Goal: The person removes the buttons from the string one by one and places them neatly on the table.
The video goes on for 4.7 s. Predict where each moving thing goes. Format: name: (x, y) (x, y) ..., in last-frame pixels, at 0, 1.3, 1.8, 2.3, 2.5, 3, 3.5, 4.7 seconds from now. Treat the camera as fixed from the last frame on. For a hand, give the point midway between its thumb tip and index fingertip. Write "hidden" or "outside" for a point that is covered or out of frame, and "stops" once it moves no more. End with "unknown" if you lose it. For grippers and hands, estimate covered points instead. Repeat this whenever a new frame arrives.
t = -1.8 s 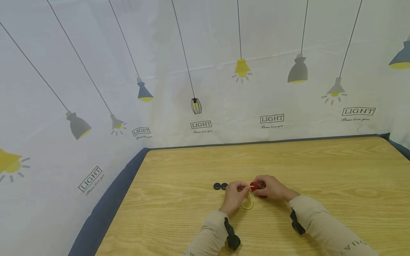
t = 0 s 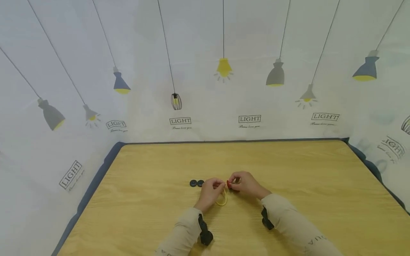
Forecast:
yellow string: (222, 203) (223, 202) (223, 203) (224, 203) (223, 203) (224, 201) (223, 200) (223, 181)
red button: (229, 184) (227, 184) (227, 184) (226, 183) (227, 184) (227, 181) (227, 181) (212, 180)
left hand: (225, 181) (226, 180) (225, 180) (226, 181) (225, 181) (227, 178) (227, 178) (214, 177)

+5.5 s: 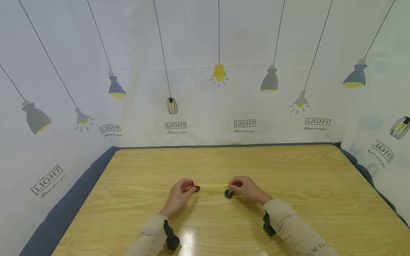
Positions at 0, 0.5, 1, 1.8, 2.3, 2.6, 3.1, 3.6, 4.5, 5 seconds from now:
yellow string: (212, 186) (211, 188) (212, 194) (212, 194) (212, 194) (212, 194) (212, 194) (212, 194) (214, 194) (222, 187)
red button: (193, 184) (187, 187) (182, 188) stops
left hand: (196, 182) (190, 185) (185, 184) (184, 184) (184, 183) (184, 183) (184, 184) (184, 184) (203, 179) (219, 183)

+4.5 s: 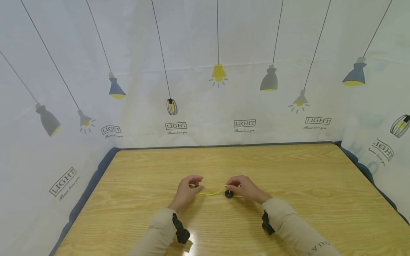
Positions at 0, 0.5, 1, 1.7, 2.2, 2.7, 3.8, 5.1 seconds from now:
yellow string: (214, 194) (222, 187) (222, 188) (223, 187) (223, 187) (223, 188) stops
left hand: (203, 179) (219, 183) stops

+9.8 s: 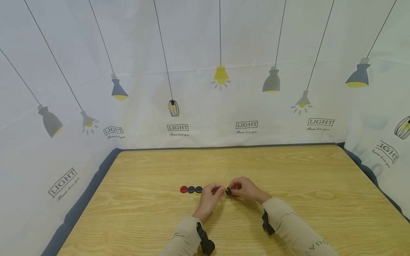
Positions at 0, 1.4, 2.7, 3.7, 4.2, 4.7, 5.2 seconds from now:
yellow string: (223, 196) (229, 196) (231, 198) (223, 187) (220, 187) (216, 187) (214, 189)
black button: (228, 191) (227, 187) (225, 187) (211, 185) (202, 185) (193, 185) (186, 187)
red button: (238, 186) (233, 192) hidden (240, 195) stops
left hand: (223, 184) (225, 184) (225, 184) (213, 182) (204, 181) (195, 180) (189, 184)

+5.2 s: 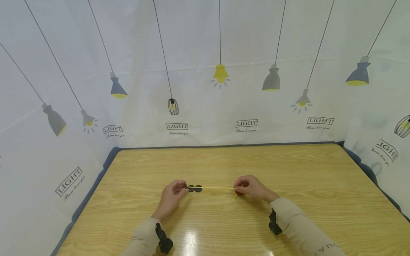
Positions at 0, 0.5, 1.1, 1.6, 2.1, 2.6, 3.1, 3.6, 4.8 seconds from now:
yellow string: (213, 188) (212, 190) (215, 194) (215, 194) (215, 195) (215, 195) (215, 195) (215, 194) (228, 190)
black button: (185, 186) (179, 190) (174, 191) (173, 189) (175, 187) stops
left hand: (188, 183) (184, 187) (177, 188) (178, 186) (179, 185) (179, 183) (179, 183) (187, 178) (229, 186)

